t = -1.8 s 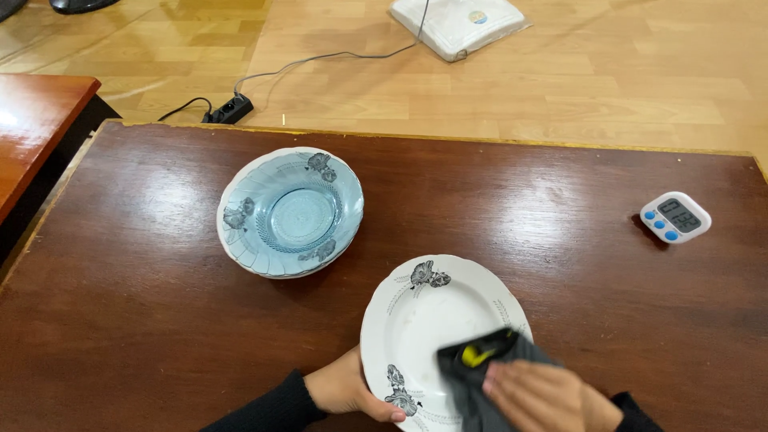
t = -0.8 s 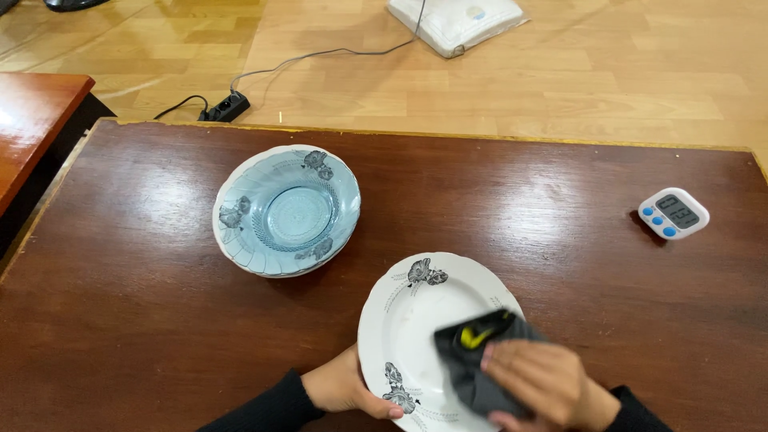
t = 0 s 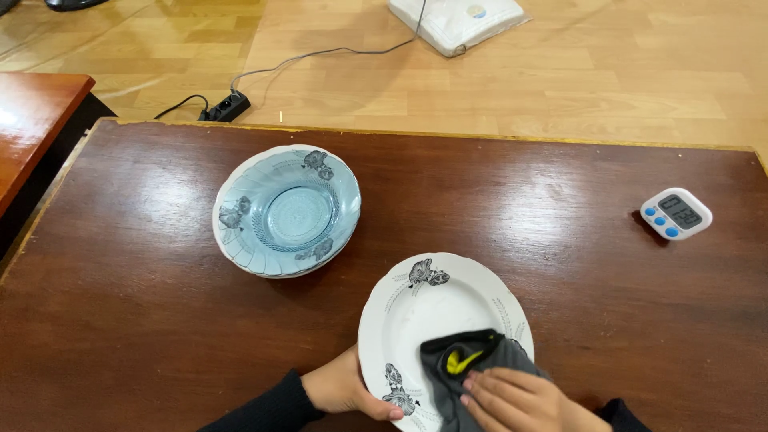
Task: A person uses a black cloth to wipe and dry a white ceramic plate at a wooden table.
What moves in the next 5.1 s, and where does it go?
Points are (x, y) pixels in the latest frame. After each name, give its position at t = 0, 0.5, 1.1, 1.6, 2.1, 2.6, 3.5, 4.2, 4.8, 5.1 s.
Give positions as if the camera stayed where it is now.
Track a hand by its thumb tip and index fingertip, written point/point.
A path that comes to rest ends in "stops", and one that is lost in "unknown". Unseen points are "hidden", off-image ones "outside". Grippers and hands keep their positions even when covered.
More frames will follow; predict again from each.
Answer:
black cloth: (476, 379) (473, 379) (470, 375) (470, 374) (473, 369) (470, 364) (478, 351) (467, 382) (482, 347) (483, 346)
right hand: (475, 411)/(464, 400) (481, 410)/(459, 400) (469, 413)/(448, 392) (476, 411)/(451, 389) (478, 401)/(454, 373) (480, 398)/(456, 364) (488, 409)/(464, 345) (468, 401)/(467, 399) (483, 399)/(475, 355) (484, 396)/(475, 354)

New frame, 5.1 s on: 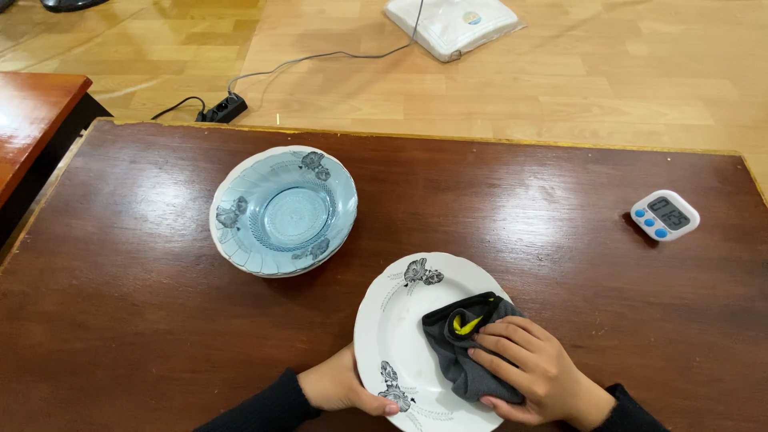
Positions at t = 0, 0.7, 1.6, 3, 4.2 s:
black cloth: (478, 346) (477, 346) (461, 376) (477, 387) (475, 345)
right hand: (478, 395)/(470, 353) (478, 394)/(473, 353) (472, 400)/(454, 381) (473, 408)/(484, 416) (500, 390)/(480, 359)

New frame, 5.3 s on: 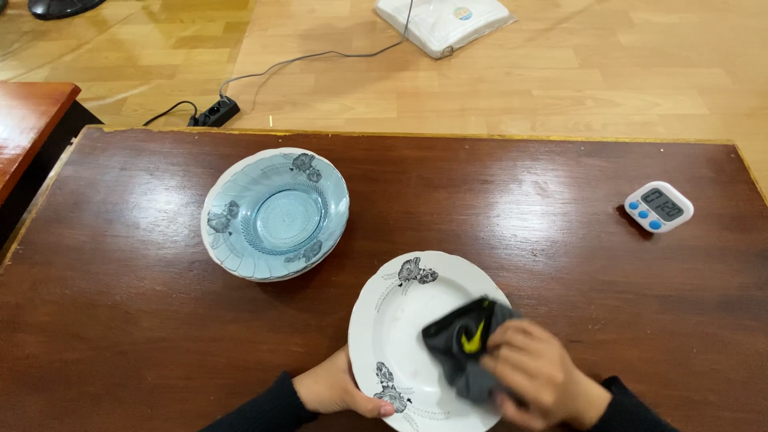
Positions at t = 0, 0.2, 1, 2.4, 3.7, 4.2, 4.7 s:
black cloth: (476, 347) (464, 378) (479, 340) (449, 382) (447, 381) (470, 373) (416, 354)
right hand: (492, 391)/(481, 366) (470, 407)/(465, 404) (492, 382)/(486, 355) (462, 416)/(449, 405) outside/(445, 383) (482, 421)/(472, 370) (414, 407)/(396, 336)

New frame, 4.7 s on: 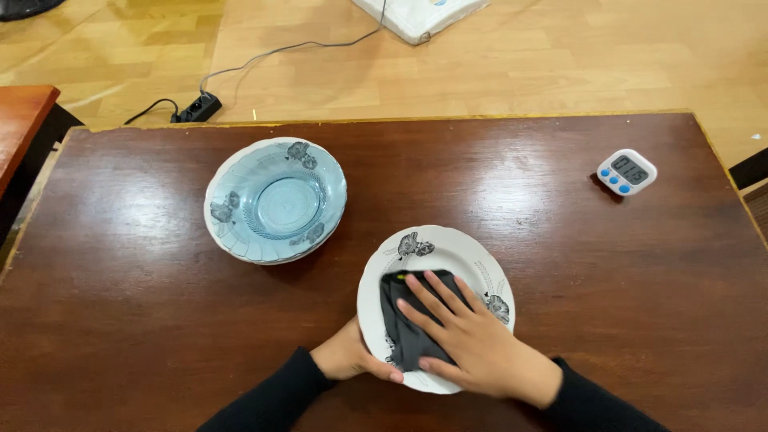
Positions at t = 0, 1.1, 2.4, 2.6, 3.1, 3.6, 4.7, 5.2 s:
black cloth: (420, 316) (417, 291) (436, 259) (409, 303) (418, 277) (433, 265) (438, 259) (437, 259)
right hand: (421, 360)/(401, 301) (406, 341)/(400, 273) (436, 294)/(422, 270) (427, 343)/(402, 326) (427, 314)/(412, 298) (437, 298)/(432, 285) (434, 295)/(430, 252) (436, 297)/(426, 255)

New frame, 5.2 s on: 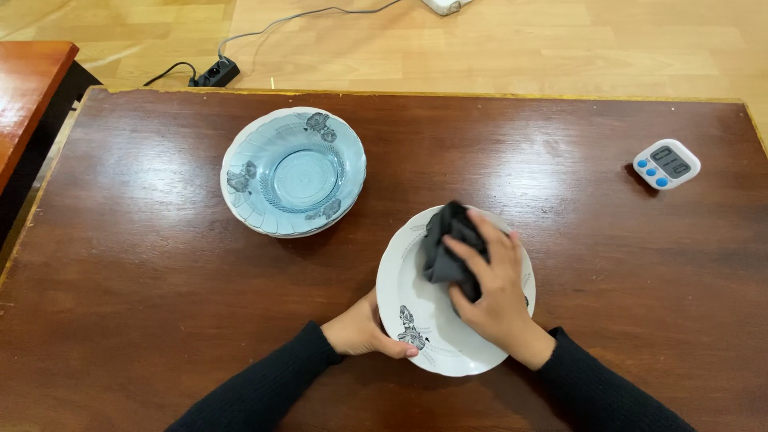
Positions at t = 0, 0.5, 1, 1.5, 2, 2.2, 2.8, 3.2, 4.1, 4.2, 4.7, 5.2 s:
black cloth: (455, 247) (458, 247) (454, 250) (453, 250) (465, 244) (433, 286) (445, 269) (470, 243) (452, 249) (449, 252) (437, 279) (443, 266)
right hand: (452, 286)/(444, 242) (456, 285)/(443, 238) (452, 287)/(439, 244) (454, 285)/(437, 251) (463, 277)/(454, 228) (422, 340)/(404, 274) (430, 306)/(421, 255) (449, 274)/(458, 222) (455, 288)/(441, 236) (451, 292)/(430, 243) (460, 321)/(415, 286) (460, 301)/(425, 267)

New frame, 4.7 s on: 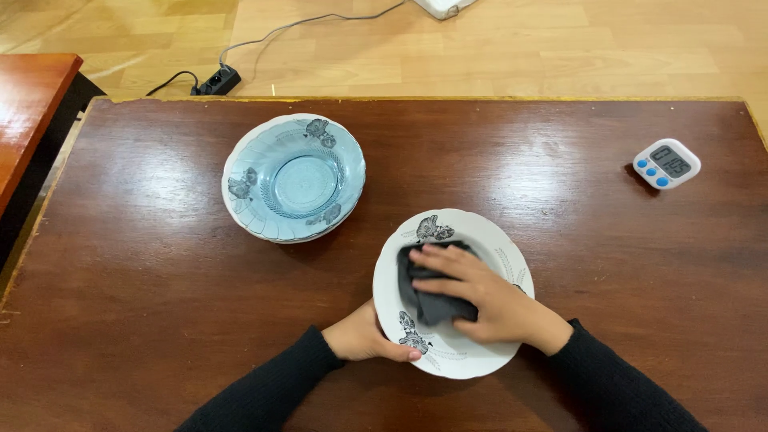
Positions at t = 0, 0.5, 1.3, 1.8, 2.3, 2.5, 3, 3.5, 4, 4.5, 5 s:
black cloth: (436, 281) (441, 268) (446, 257) (449, 248) (456, 251) (436, 276) (445, 264) (443, 271) (448, 263) (432, 264) (451, 246)
right hand: (459, 323)/(414, 288) (459, 302)/(423, 269) (459, 297)/(430, 244) (455, 288)/(438, 235) (458, 289)/(436, 248) (452, 317)/(419, 292) (449, 302)/(423, 270) (456, 309)/(423, 277) (450, 302)/(426, 250) (422, 297)/(412, 245) (448, 276)/(428, 239)

